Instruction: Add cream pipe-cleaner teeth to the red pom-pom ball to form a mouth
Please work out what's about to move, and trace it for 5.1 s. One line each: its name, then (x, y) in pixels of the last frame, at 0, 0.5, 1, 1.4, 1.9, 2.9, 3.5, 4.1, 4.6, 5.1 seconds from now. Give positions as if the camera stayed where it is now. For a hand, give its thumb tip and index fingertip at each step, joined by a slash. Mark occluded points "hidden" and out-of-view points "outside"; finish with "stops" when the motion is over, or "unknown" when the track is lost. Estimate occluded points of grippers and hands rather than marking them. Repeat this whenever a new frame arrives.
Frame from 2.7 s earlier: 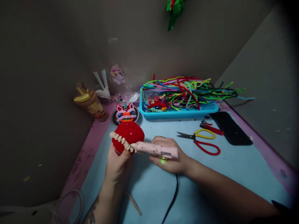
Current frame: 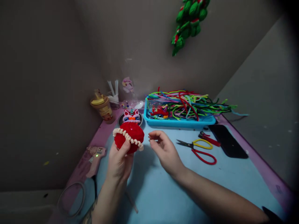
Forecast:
red pom-pom ball with cream pipe-cleaner teeth: (129, 136) (136, 137) (136, 138) (136, 138) (136, 138) (124, 138) (130, 140) (137, 142) stops
left hand: (130, 138)/(127, 130) (142, 140)/(135, 133) (143, 142)/(135, 134) (142, 142)/(134, 135) (141, 141)/(136, 134) (128, 139)/(122, 132) (133, 140)/(129, 134) (144, 146)/(140, 138) stops
right hand: (147, 142)/(147, 137) (147, 144)/(142, 142) (146, 143)/(143, 144) (146, 144)/(143, 145) (146, 147)/(146, 143) (156, 135)/(157, 138) (156, 145)/(162, 139) (147, 150)/(140, 143) (145, 151)/(142, 144) (145, 150)/(143, 145)

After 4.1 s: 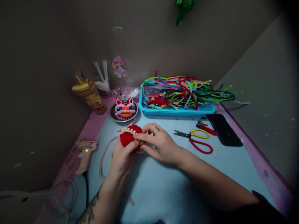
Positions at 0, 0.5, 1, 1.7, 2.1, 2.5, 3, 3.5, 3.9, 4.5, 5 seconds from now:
right hand: (142, 144)/(134, 138) (140, 146)/(136, 138) (140, 144)/(137, 139) (138, 147)/(136, 140) (141, 145)/(136, 136) (144, 141)/(137, 139) (137, 147)/(139, 142) (141, 142)/(140, 143) (140, 141)/(141, 142) (139, 143)/(138, 140) (140, 140)/(137, 141)

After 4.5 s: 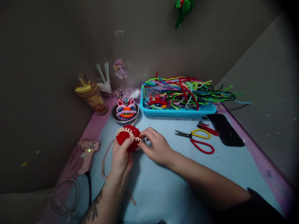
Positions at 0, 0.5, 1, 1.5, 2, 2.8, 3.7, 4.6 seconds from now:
red pom-pom ball with cream pipe-cleaner teeth: (128, 136) (130, 136) (131, 137) (131, 137) (130, 137) (135, 137) (142, 142) (143, 142)
left hand: (135, 137)/(130, 130) (139, 138)/(132, 132) (136, 139)/(130, 132) (137, 139)/(130, 131) (139, 139)/(132, 131) (148, 140)/(135, 132) (153, 148)/(142, 133) (153, 148)/(143, 132)
right hand: (141, 143)/(140, 140) (141, 140)/(139, 140) (141, 140)/(139, 143) (141, 140)/(140, 144) (142, 140)/(142, 144) (146, 134)/(145, 136) (153, 141)/(135, 137) (153, 142)/(137, 141)

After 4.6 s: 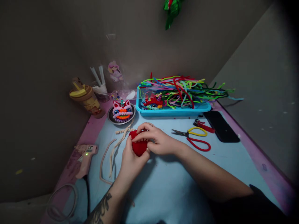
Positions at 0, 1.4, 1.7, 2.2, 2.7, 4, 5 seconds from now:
red pom-pom ball with cream pipe-cleaner teeth: (139, 144) (134, 141) (135, 141) (137, 142) (136, 143) (141, 142) (157, 165)
left hand: (149, 148)/(139, 133) (145, 144)/(135, 133) (146, 144)/(136, 133) (148, 147)/(139, 133) (148, 148)/(141, 136) (150, 155)/(149, 148) (154, 185)/(158, 163)
right hand: (149, 143)/(133, 143) (142, 136)/(141, 136) (144, 136)/(140, 135) (143, 143)/(132, 143) (142, 142)/(134, 141) (147, 137)/(147, 139) (155, 149)/(149, 148)

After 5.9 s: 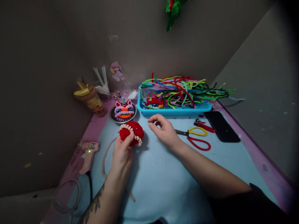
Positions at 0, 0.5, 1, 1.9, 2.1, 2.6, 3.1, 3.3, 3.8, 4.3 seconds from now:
left hand: (136, 133)/(133, 127) (131, 134)/(130, 128) (129, 133)/(127, 125) (129, 134)/(127, 130) (133, 134)/(130, 130) (140, 139)/(134, 129) (141, 138)/(137, 130) (141, 138)/(137, 129) (137, 137)/(130, 127) (136, 137)/(130, 126)
right hand: (149, 124)/(148, 123) (141, 134)/(138, 133) (149, 125)/(147, 123) (141, 134)/(140, 135) (142, 135)/(138, 134) (144, 133)/(141, 137) stops

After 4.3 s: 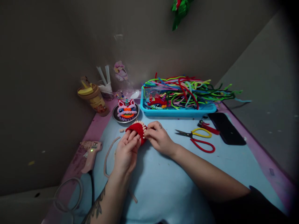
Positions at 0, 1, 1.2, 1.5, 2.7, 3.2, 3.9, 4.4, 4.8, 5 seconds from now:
left hand: (140, 137)/(133, 126) (140, 140)/(127, 127) (139, 140)/(128, 127) (140, 141)/(132, 128) (144, 142)/(131, 127) (142, 141)/(128, 128) (143, 142)/(126, 127) (150, 147)/(139, 131) unknown
right hand: (147, 135)/(145, 138) (149, 137)/(144, 138) (150, 138)/(144, 139) (152, 138)/(145, 139) (150, 133)/(146, 135) (151, 134)/(146, 135) (150, 133)/(145, 134) (152, 132)/(151, 133) (153, 131)/(156, 133) (151, 132)/(152, 133)

